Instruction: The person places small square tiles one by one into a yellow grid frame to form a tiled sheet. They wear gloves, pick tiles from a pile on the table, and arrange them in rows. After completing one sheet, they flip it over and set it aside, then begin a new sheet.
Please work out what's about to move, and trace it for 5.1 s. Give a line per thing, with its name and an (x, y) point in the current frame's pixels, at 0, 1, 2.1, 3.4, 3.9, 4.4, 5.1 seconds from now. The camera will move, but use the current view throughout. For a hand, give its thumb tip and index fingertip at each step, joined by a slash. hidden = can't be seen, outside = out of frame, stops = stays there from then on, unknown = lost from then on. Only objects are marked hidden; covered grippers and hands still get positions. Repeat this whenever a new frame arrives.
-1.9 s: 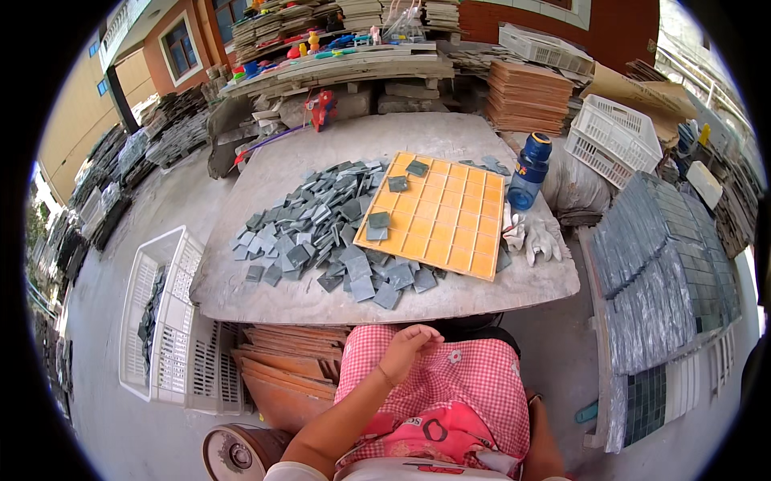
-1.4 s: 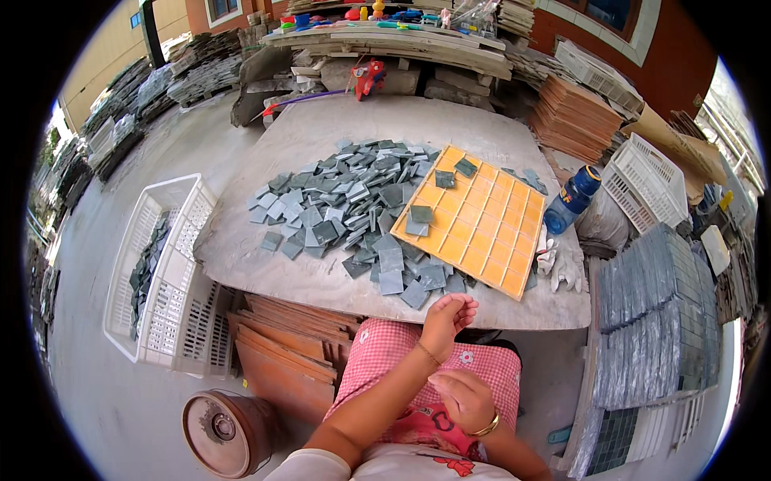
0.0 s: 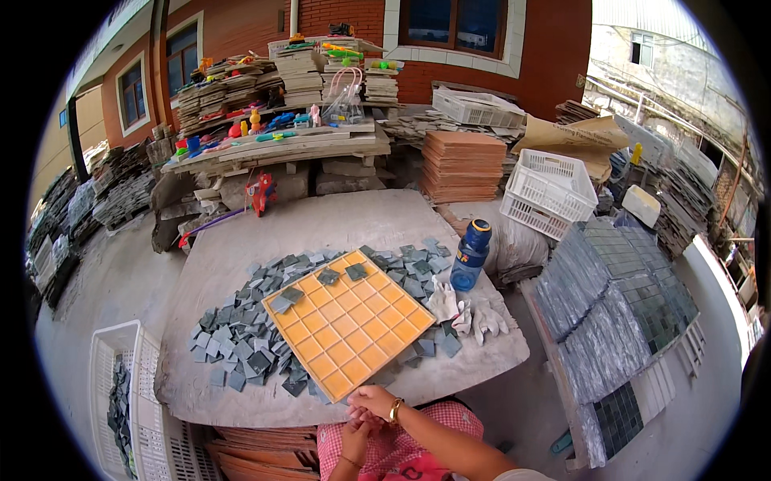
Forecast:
white work glove: hidden (421, 407) (431, 418) (407, 443) (413, 438) (413, 426) (410, 427)
left hand: (369, 419)/(375, 419) (400, 411)/(399, 395) (408, 421)/(407, 409) (395, 430)/(398, 424) (397, 426)/(404, 433) (407, 448)/(399, 427) (399, 450)/(403, 443)
right hand: (349, 393)/(349, 399) (452, 389)/(447, 385) (451, 393)/(445, 395) (421, 423)/(411, 422) (407, 430)/(409, 429) (428, 418)/(419, 416) (407, 440)/(409, 440)

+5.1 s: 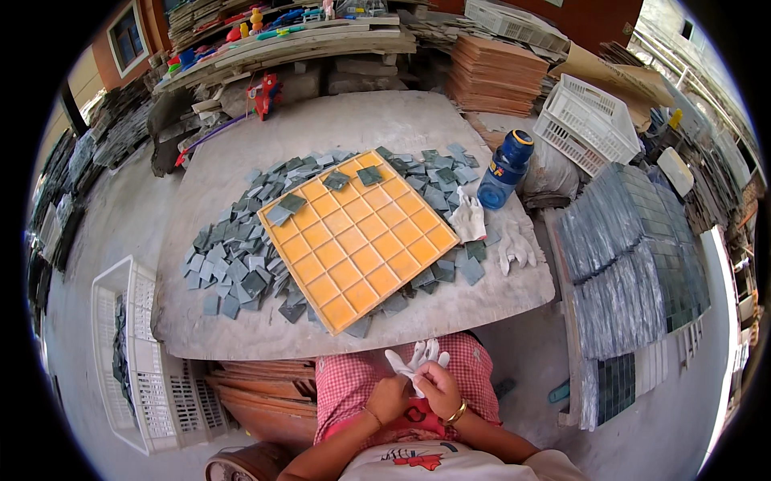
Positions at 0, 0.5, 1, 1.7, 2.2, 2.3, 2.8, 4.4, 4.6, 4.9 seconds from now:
white work glove: (418, 362) (405, 374) (387, 370) hidden hidden hidden hidden hidden hidden hidden
left hand: (404, 387)/(408, 378) (391, 374)/(405, 361) (376, 347)/(392, 364) (371, 329)/(391, 336) (377, 319)/(411, 318) (407, 326)/(444, 331) (480, 350)/(524, 353) (361, 277)/(360, 263) (366, 275)/(364, 264) (360, 295)/(361, 283)
right hand: (414, 378)/(415, 379) (377, 405)/(379, 401) (368, 419)/(372, 413) (362, 393)/(360, 379) (376, 376)/(375, 361) (379, 373)/(379, 357) (363, 399)/(360, 381) (357, 348)/(362, 342) (369, 343)/(371, 336) (351, 382)/(356, 377)

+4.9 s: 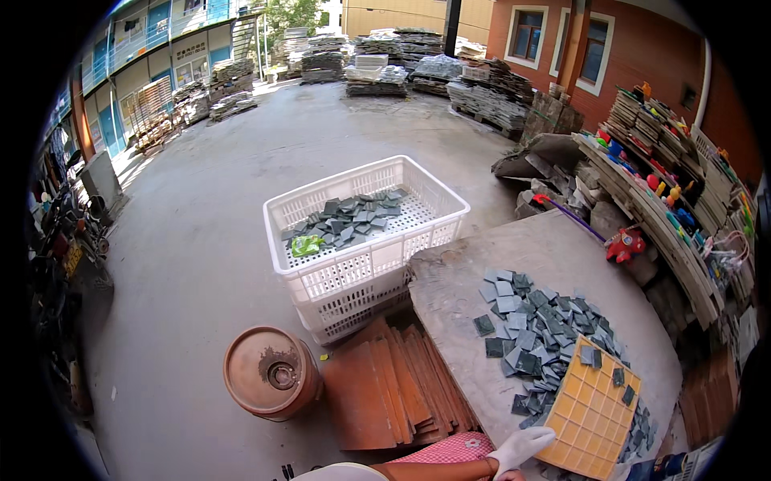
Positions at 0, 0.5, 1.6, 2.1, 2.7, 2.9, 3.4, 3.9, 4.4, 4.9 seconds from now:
white work glove: (621, 467) (621, 467) (602, 479) outside outside outside outside outside outside outside
left hand: (547, 441)/(552, 435) (499, 432)/(515, 437) outside/(529, 465) outside outside outside outside outside outside outside
right hand: (497, 480)/outside (504, 470)/(505, 468) outside outside outside outside outside outside outside outside

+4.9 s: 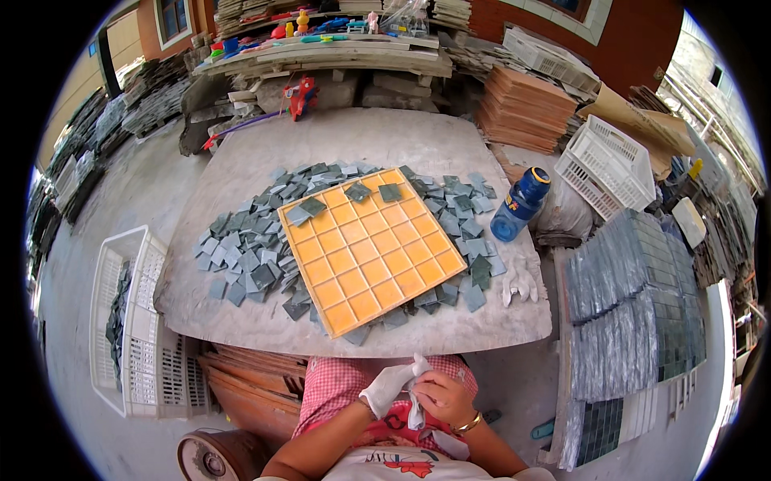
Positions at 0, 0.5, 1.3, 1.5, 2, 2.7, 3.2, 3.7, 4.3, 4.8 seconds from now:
white work glove: (418, 387) (421, 378) (468, 370) (434, 377) (437, 359) (424, 343) (417, 333) (436, 345) hidden hidden
left hand: (413, 362)/(423, 371) (411, 358)/(435, 363) (408, 371)/(407, 364) (439, 393)/(438, 376) (406, 347)/(407, 341) (422, 360)/(427, 359) (427, 368)/(437, 362) (436, 387)/(448, 381) (435, 408)/(450, 396) (448, 421)/(465, 409)
right hand: (418, 393)/(418, 388) (445, 380)/(444, 368) (476, 361)/(476, 361) (427, 382)/(424, 380) (436, 416)/(436, 398) (423, 380)/(407, 375) (418, 342)/(406, 334) (441, 325)/(431, 314) (439, 324)/(413, 324) (474, 331)/(449, 336)

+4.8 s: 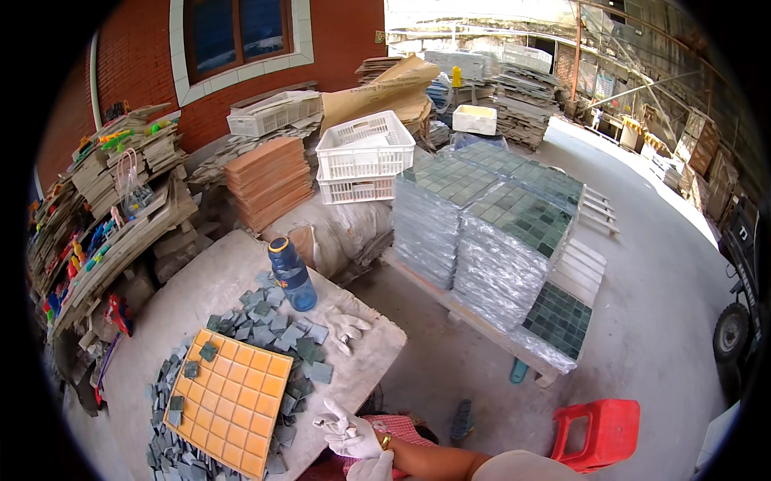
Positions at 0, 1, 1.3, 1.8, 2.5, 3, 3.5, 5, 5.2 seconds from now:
yellow grid frame: (229, 400) (229, 400) (229, 400) (229, 400) (229, 400) (228, 404) (279, 451) outside outside
left hand: (394, 468)/(391, 452) (341, 480)/(353, 470) (357, 474)/(372, 462) (330, 473)/(339, 463) (358, 453)/(365, 453) (275, 466)/(283, 467) outside outside outside
right hand: (333, 401)/(313, 423) (358, 449)/outside (359, 451)/outside outside outside (283, 390)/(282, 399) (359, 462)/(350, 455) (433, 452)/(427, 452) (413, 457)/(408, 456)

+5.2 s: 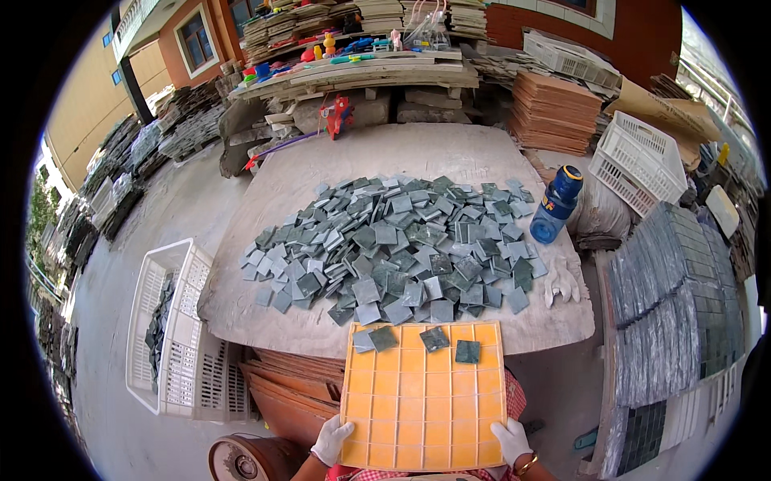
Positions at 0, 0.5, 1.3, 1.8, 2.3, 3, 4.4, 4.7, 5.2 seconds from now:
mottled dark square tile: (434, 339) (434, 339) (434, 339) (434, 339) (434, 339) (366, 440) (361, 450) (361, 450) hidden
dark green square tile: (467, 351) (467, 351) (467, 351) (469, 364) (470, 374) (484, 447) (488, 451) (488, 451) hidden
grey-green square tile: hidden hidden hidden hidden (458, 364) (458, 364) (458, 364) (460, 367) (465, 450)
grey-green square tile: hidden hidden hidden (398, 339) (398, 339) (398, 339) (398, 339) (398, 338) (385, 449)
bunch of grey-green tiles: hidden (408, 292) (430, 299) (422, 345) (421, 352) stops
left hand: (353, 423)/(359, 415) (348, 300)/(325, 276) (422, 297)/(416, 269) (408, 392)/(411, 377) (396, 414)/(394, 393) (362, 453)/(358, 430) (376, 425)/(372, 401) (421, 367)/(416, 339) (379, 447)/(387, 435)
right hand: (496, 427)/(490, 423) (475, 279)/(492, 252) (428, 279)/(440, 252) (445, 389)/(446, 361) (469, 388)/(488, 361) (490, 460)/(491, 438) (465, 394)/(476, 370) (458, 377)/(466, 352) (472, 449)/(467, 437)

